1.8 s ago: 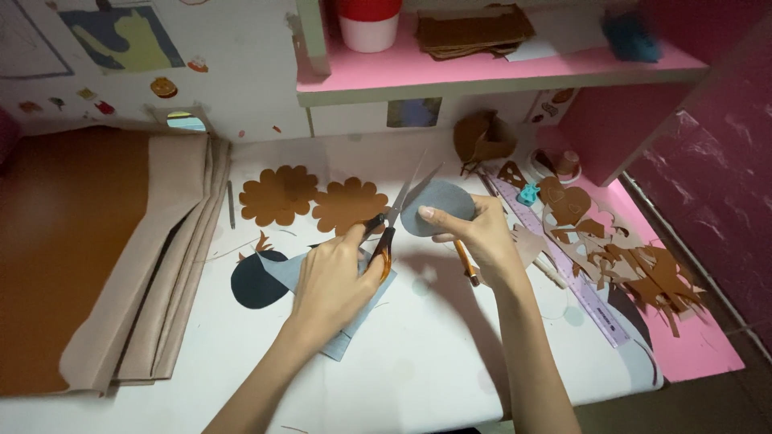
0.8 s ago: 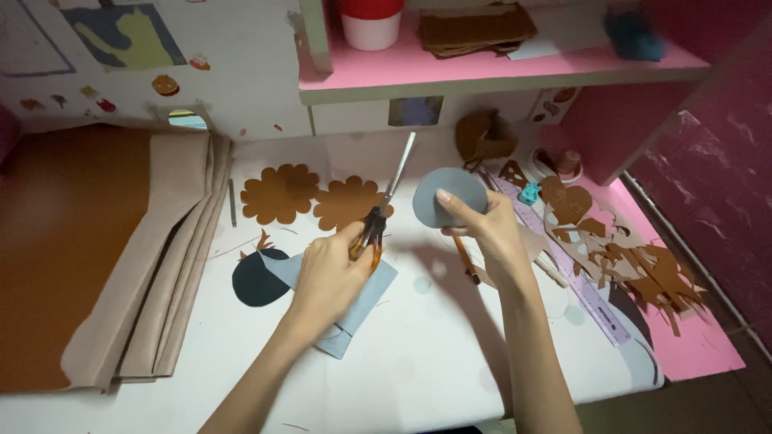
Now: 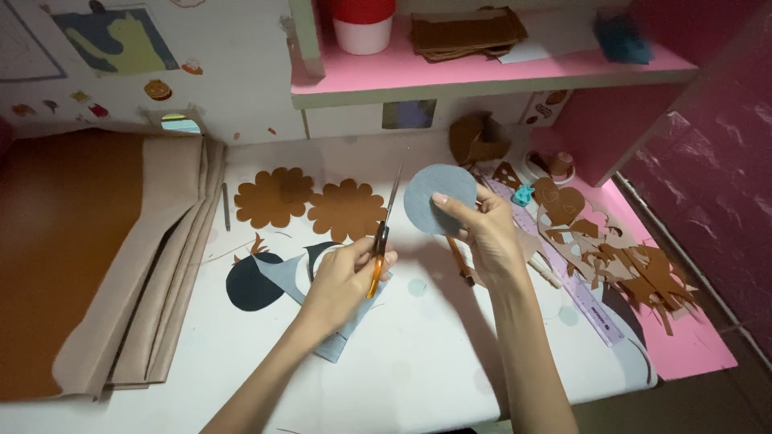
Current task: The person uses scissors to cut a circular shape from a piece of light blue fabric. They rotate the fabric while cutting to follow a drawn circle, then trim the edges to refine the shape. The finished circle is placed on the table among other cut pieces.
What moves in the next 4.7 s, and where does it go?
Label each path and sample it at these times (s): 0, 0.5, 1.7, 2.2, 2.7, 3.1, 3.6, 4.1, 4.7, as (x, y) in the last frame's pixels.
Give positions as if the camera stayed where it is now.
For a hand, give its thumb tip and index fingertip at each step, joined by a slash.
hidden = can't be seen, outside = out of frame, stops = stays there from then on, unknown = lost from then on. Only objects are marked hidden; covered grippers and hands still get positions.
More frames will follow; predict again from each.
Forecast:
left hand: (388, 262)/(392, 262) (376, 261)/(367, 242) (377, 261)/(364, 242) (374, 262)/(364, 241) (372, 261)/(367, 243) (367, 259)/(364, 243) (361, 261)/(359, 243) (376, 263)/(364, 248) (371, 259)/(365, 248)
right hand: (431, 197)/(441, 187) (426, 205)/(436, 194) (417, 210)/(425, 194) (419, 210)/(427, 197) (418, 207)/(428, 198) (421, 208)/(429, 198) (429, 205)/(436, 197) (421, 207)/(430, 201) (416, 214)/(425, 208)

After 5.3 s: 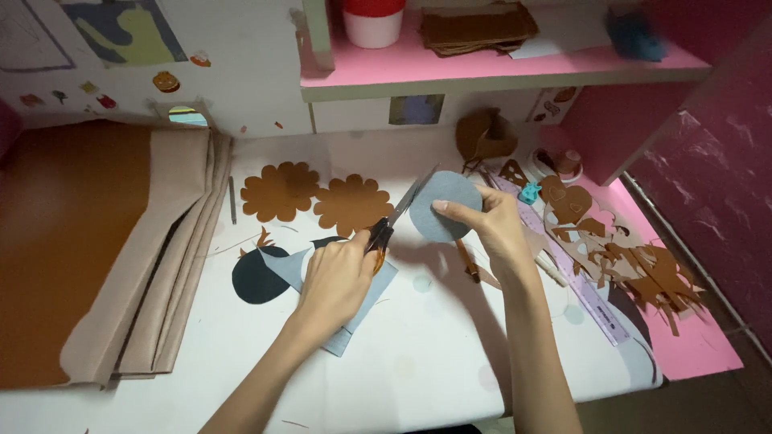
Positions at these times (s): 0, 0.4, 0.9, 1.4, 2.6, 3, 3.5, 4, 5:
left hand: (369, 255)/(366, 239) (378, 257)/(375, 245) (389, 266)/(384, 255) (385, 260)/(384, 253) (383, 260)/(388, 255) (391, 268)/(383, 251) (391, 269)/(386, 250) (389, 263)/(385, 247) (377, 262)/(377, 250)
right hand: (427, 209)/(440, 207) (443, 199)/(456, 198) (435, 201)/(446, 182) (433, 202)/(443, 184) (445, 197)/(459, 182) (436, 197)/(447, 185) (443, 189)/(451, 188) (436, 189)/(449, 192) (449, 186)/(455, 185)

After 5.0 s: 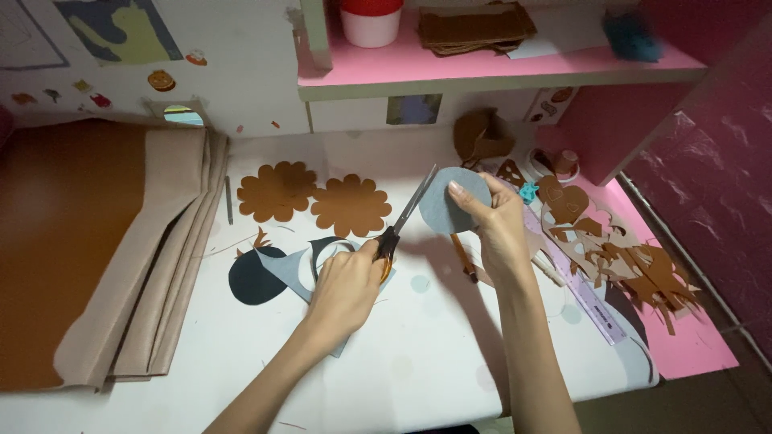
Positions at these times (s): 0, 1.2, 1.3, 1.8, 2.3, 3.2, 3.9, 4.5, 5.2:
orange and black handled scissors: (393, 231) (393, 228) (393, 229) (393, 231) (392, 234) (396, 231) (377, 226) (394, 226) (396, 227)
light blue fabric circle: (455, 200) (444, 209) (445, 210) (453, 209) (456, 210) (448, 219) (453, 201) (442, 193) (442, 206)
left hand: (375, 262)/(374, 249) (377, 260)/(373, 247) (377, 260)/(372, 247) (374, 261)/(370, 245) (376, 263)/(371, 247) (379, 261)/(374, 242) (387, 252)/(393, 257) (387, 265)/(389, 251) (388, 268)/(386, 249)
right hand: (447, 185)/(452, 184) (425, 201)/(433, 196) (426, 200)/(433, 196) (434, 200)/(446, 197) (436, 201)/(448, 196) (428, 217)/(438, 210) (448, 191)/(454, 187) (432, 199)/(452, 180) (428, 196)/(435, 187)

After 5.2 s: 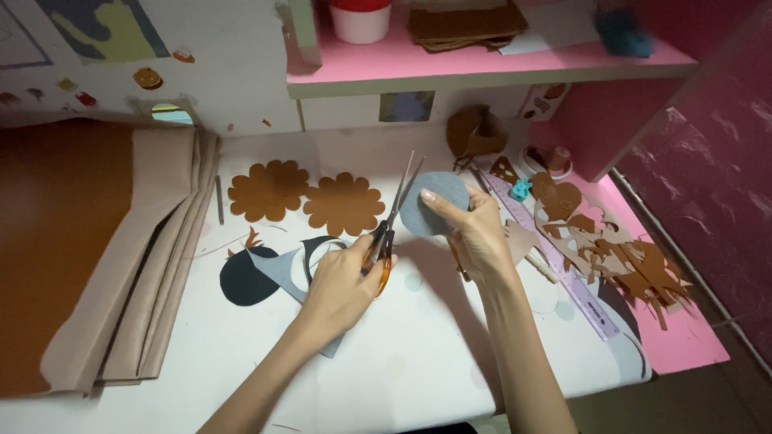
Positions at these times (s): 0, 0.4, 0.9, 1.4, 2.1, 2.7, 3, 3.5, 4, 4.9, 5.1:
right hand: (420, 194)/(427, 185) (418, 196)/(423, 184) (423, 192)/(430, 187) (424, 192)/(435, 186) (412, 207)/(422, 199) (417, 208)/(427, 200) (419, 209)/(431, 199) (424, 211)/(435, 203) (418, 216)/(428, 208) (413, 199)/(427, 207) (412, 206)/(424, 209)

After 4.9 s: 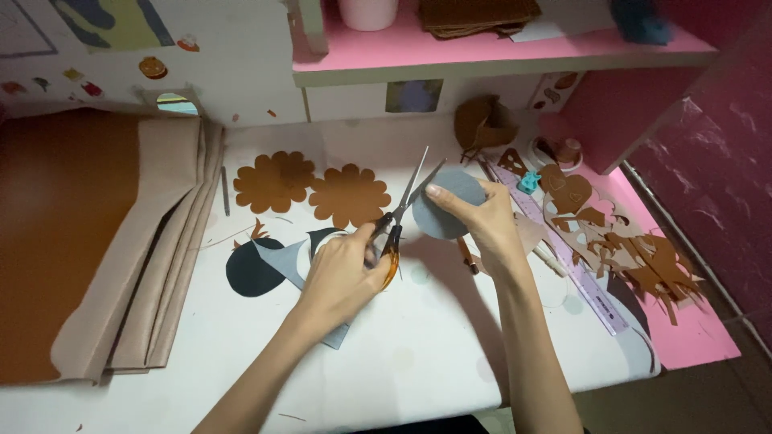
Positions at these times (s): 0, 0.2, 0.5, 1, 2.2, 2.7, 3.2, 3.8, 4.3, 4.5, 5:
orange and black handled scissors: (396, 221) (396, 220) (394, 223) (392, 224) (401, 289) (411, 293) stops
light blue fabric circle: (449, 204) (448, 207) (449, 207) (449, 210) (468, 174) (438, 168) (381, 199) (364, 219) (358, 231) (353, 231) (365, 233)
black fabric circle: (256, 268) (256, 268) (256, 268) (256, 268) (256, 268) (261, 272) (302, 216) (362, 221) (356, 224) (353, 234) (364, 238)
left hand: (388, 258)/(377, 247) (385, 258)/(375, 241) (379, 258)/(370, 236) (373, 251)/(367, 230) (371, 292)/(382, 277) (252, 278)/(226, 257) (293, 221)/(279, 226) (346, 219)/(336, 208) (336, 217)/(342, 218) (341, 236)/(323, 197) (349, 235)/(336, 211)
right hand: (421, 191)/(435, 199) (419, 199)/(431, 201) (421, 206)/(433, 206) (418, 207)/(429, 209) (470, 174)/(473, 169) (452, 175)/(444, 172) (401, 214)/(395, 199) (382, 222)/(376, 222) (383, 228)/(373, 217) (387, 237)/(367, 215) (377, 239)/(379, 187)

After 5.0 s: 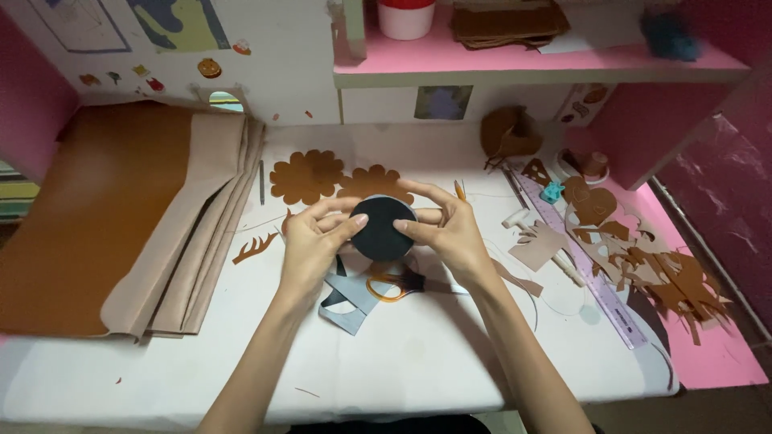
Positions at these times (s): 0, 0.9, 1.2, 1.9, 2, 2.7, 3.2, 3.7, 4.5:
light blue fabric circle: (384, 224) (388, 218) (387, 219) (389, 224) (389, 224) (388, 220) (383, 229) (409, 222) (439, 189)
black fabric circle: (382, 229) (386, 224) (385, 225) (387, 228) (387, 229) (386, 225) (380, 234) (255, 260) (250, 271)
left hand: (368, 224)/(358, 202) (373, 234)/(368, 218) (368, 227)/(365, 218) (364, 220)/(365, 225) (364, 220)/(365, 226) (365, 220)/(366, 227) (365, 223)/(366, 223) (232, 241)/(224, 238) (374, 299)/(376, 290)
right hand: (394, 229)/(399, 182) (399, 228)/(401, 191) (397, 237)/(399, 195) (402, 218)/(396, 208) (402, 218)/(397, 209) (392, 240)/(389, 220) (385, 246)/(381, 228) (393, 218)/(400, 211) (452, 188)/(443, 177)

